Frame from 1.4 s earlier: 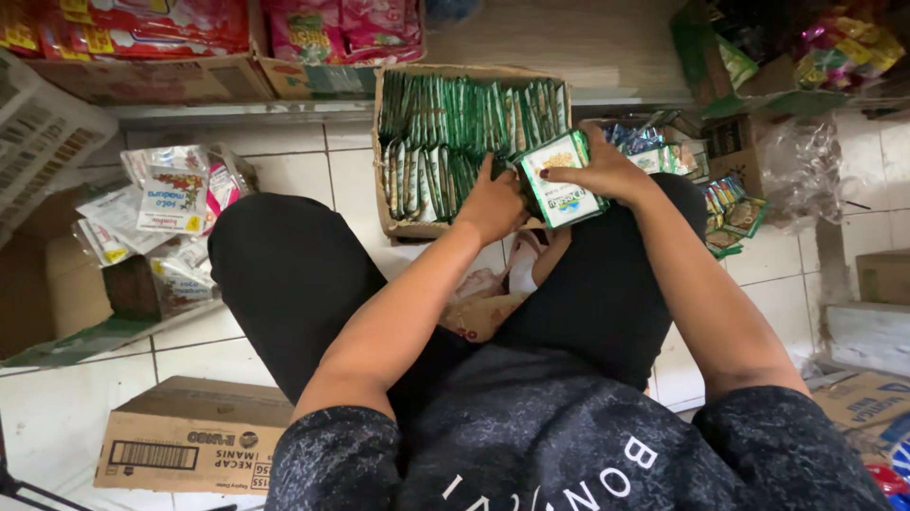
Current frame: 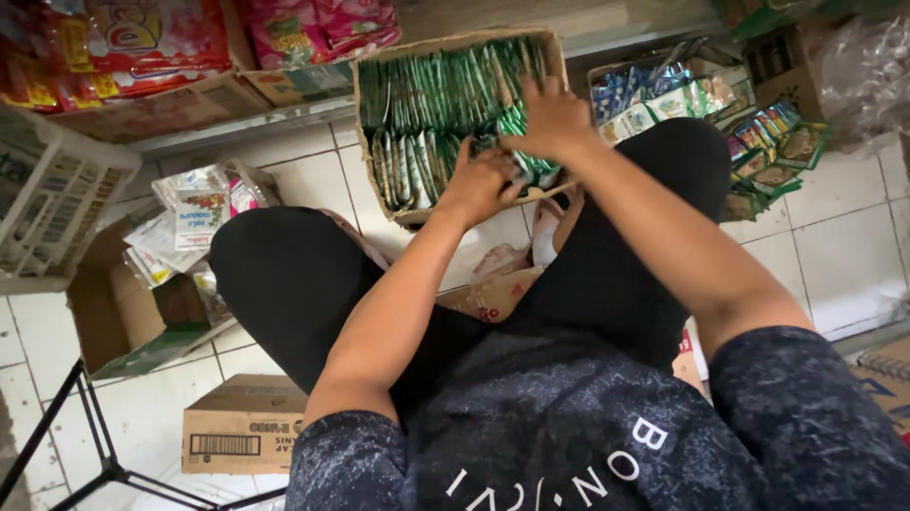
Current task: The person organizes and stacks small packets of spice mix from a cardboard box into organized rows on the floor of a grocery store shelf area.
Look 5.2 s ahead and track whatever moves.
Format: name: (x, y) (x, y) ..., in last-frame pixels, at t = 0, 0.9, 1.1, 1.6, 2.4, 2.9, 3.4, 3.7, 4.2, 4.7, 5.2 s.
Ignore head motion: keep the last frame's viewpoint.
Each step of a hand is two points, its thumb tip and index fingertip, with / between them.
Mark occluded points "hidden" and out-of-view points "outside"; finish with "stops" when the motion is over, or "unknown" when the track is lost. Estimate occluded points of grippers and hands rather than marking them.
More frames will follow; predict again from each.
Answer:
left hand: (518, 186)/(515, 173) (512, 163)/(491, 114) (515, 166)/(495, 114) (505, 159)/(484, 109) (468, 128)/(435, 89) stops
right hand: (504, 145)/(531, 76) (550, 138)/(573, 93) (553, 134)/(567, 115) (555, 149)/(562, 137) (489, 123)/(512, 78) (490, 120)/(514, 77) (490, 120)/(511, 77) (491, 121)/(512, 77) (492, 120)/(513, 77) (492, 122)/(511, 78) (485, 115)/(507, 69)

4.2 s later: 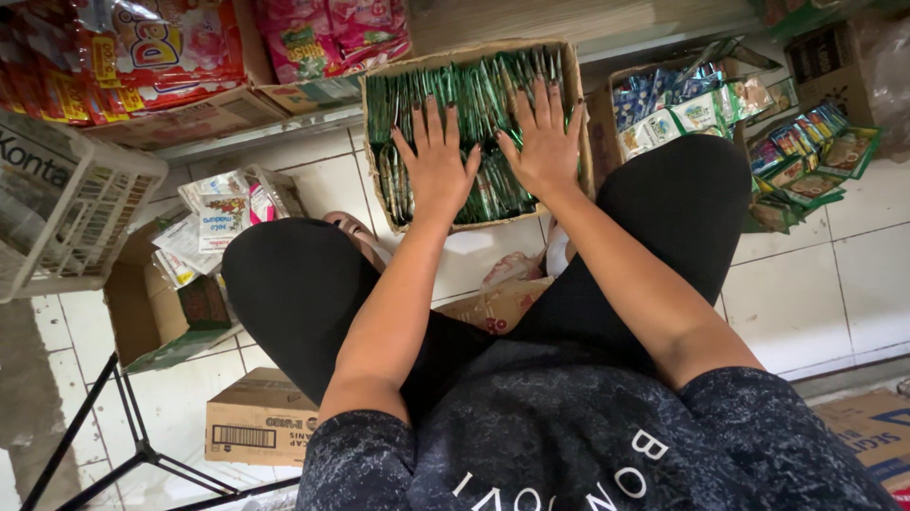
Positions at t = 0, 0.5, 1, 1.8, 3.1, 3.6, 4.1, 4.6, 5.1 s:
long strip of green and white spice sachets: (694, 115) (694, 115) (694, 115) (694, 115) (694, 115) (694, 115) (694, 115) (706, 127) (785, 16)
left hand: (477, 149)/(449, 106) (477, 149)/(449, 106) (476, 148)/(448, 106) (474, 156)/(453, 111) (475, 170)/(454, 122) (498, 175)/(485, 127) (627, 108)/(628, 63) (622, 116)/(620, 76) (635, 117)/(629, 44)
right hand: (502, 134)/(524, 90) (501, 136)/(522, 91) (494, 130)/(517, 83) (482, 138)/(500, 94) (522, 136)/(546, 74) (747, 159)/(795, 130) (690, 174)/(728, 156) (695, 132)/(710, 128) (761, 45)/(779, 36)

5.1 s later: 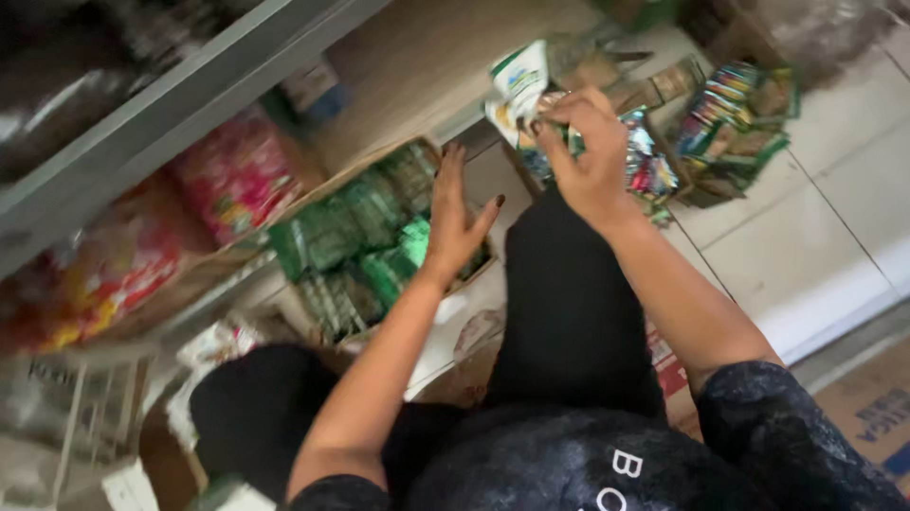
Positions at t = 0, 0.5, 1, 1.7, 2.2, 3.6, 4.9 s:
long strip of green and white spice sachets: (547, 106) (340, 218) (347, 217) (364, 222) (364, 235) (315, 248) (348, 246)
left hand: (497, 201)/(462, 149) (343, 239)/(355, 225) (343, 249)/(337, 233) (348, 248)/(317, 229) (343, 248)/(332, 230) (196, 273)/(209, 245) (382, 274)/(346, 224)
right hand: (543, 131)/(551, 122) (341, 218)/(329, 213) (365, 213)/(355, 179) (372, 228)/(355, 205) (366, 238)/(359, 236) (355, 254)/(359, 229) (365, 271)/(355, 262)

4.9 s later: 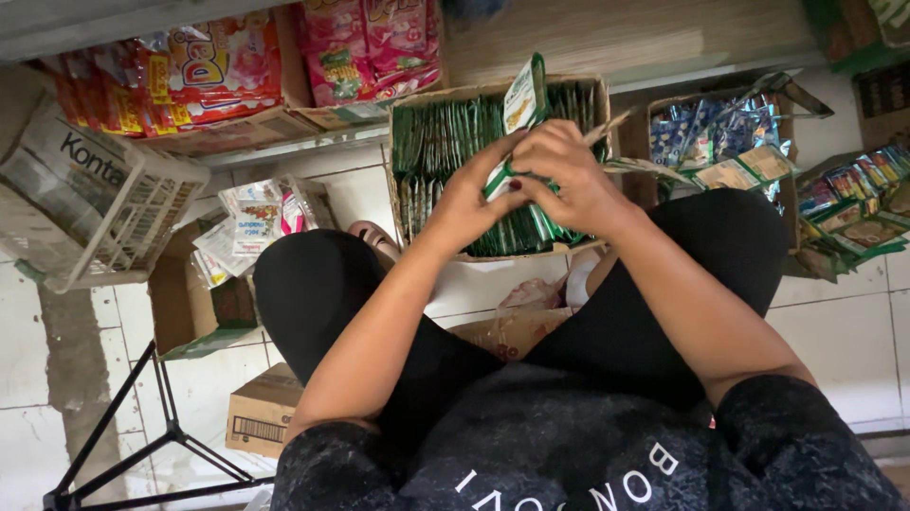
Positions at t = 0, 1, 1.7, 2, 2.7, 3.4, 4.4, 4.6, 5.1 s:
long strip of green and white spice sachets: (523, 153) (488, 161) (496, 168) (510, 198) (491, 173) (373, 135) (494, 181) stops
left hand: (529, 197)/(520, 129) (463, 170)/(460, 142) (454, 162)/(480, 155) (520, 201)/(507, 138) (480, 164)/(486, 144) (306, 121)/(339, 90) (489, 170)/(483, 139) (492, 180)/(492, 155) (488, 178)/(490, 155)
right hand: (518, 187)/(516, 173) (522, 180)/(536, 129) (549, 143)/(539, 122) (549, 158)/(524, 139) (532, 163)/(530, 105) (536, 156)/(526, 142) (545, 139)/(531, 120) (540, 143)/(527, 122) (544, 144)/(519, 107)

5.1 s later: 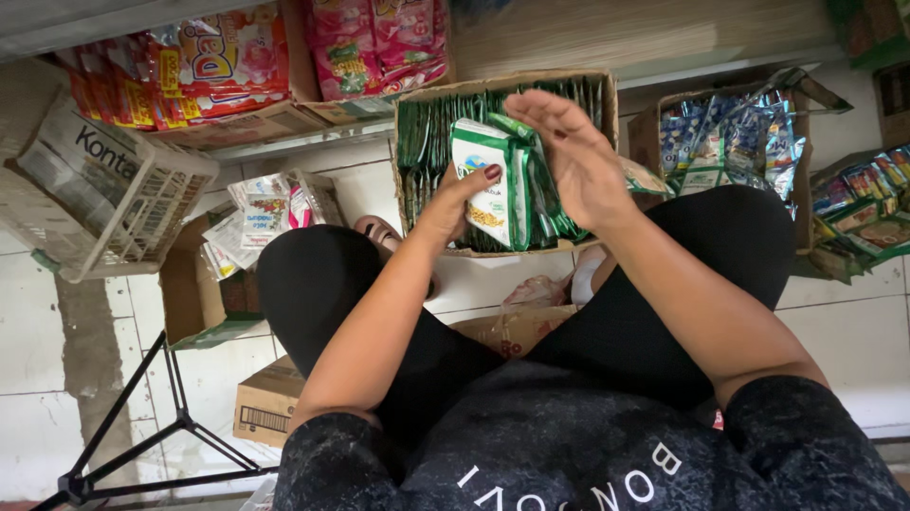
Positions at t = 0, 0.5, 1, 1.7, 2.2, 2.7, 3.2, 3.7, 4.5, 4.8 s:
long strip of green and white spice sachets: (500, 180) (404, 119) (448, 149) (488, 160) (489, 176) (506, 167) (526, 168) (540, 141) (480, 137) (476, 137)
left hand: (492, 173)/(495, 149) (336, 124)/(376, 90) (385, 139)/(411, 123) (459, 141)/(481, 140) (471, 146)/(473, 116) (433, 119)/(453, 97) (476, 142)/(468, 106) (458, 126)/(464, 107) (435, 129)/(468, 115) (443, 130)/(466, 116)
right hand: (548, 138)/(523, 100) (536, 160)/(528, 127) (588, 138)/(557, 136) (534, 134)/(540, 106) (490, 187)/(524, 124) (522, 173)/(510, 144) (525, 154)/(509, 151) (550, 128)/(542, 118) (544, 119)/(556, 58) (498, 185)/(528, 82)

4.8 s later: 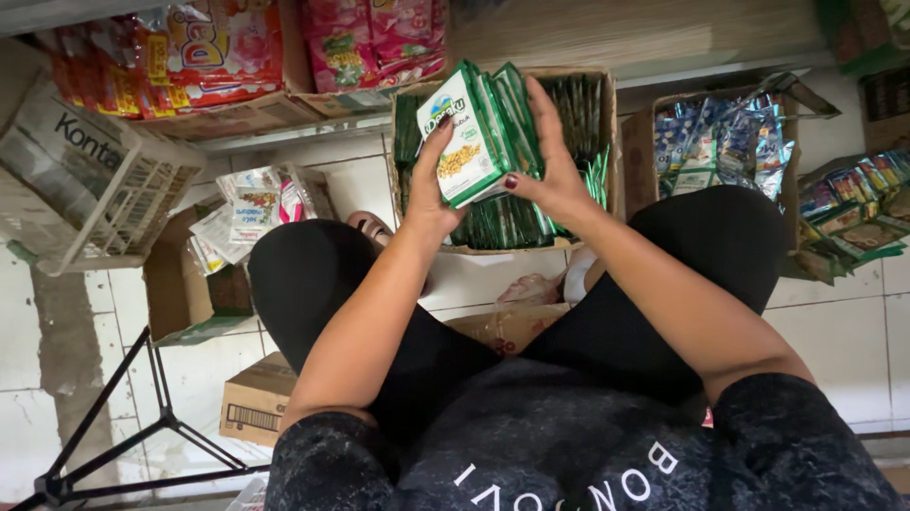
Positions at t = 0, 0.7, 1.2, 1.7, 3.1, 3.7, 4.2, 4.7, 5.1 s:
long strip of green and white spice sachets: (479, 133) (434, 114) (471, 131) (490, 136) (516, 130) stops
left hand: (446, 126)/(468, 112) (390, 111)/(413, 90) (432, 122)/(457, 109) (440, 128)/(468, 116) (475, 142)/(479, 110) (496, 143)/(474, 98) (493, 140)/(473, 103) (501, 149)/(481, 106) (496, 148)/(477, 108)
right hand: (502, 182)/(533, 80) (599, 76)/(599, 43) (536, 120)/(538, 84) (543, 117)/(527, 106) (522, 144)/(554, 80) (514, 161)/(551, 98) (508, 167)/(547, 107) stops

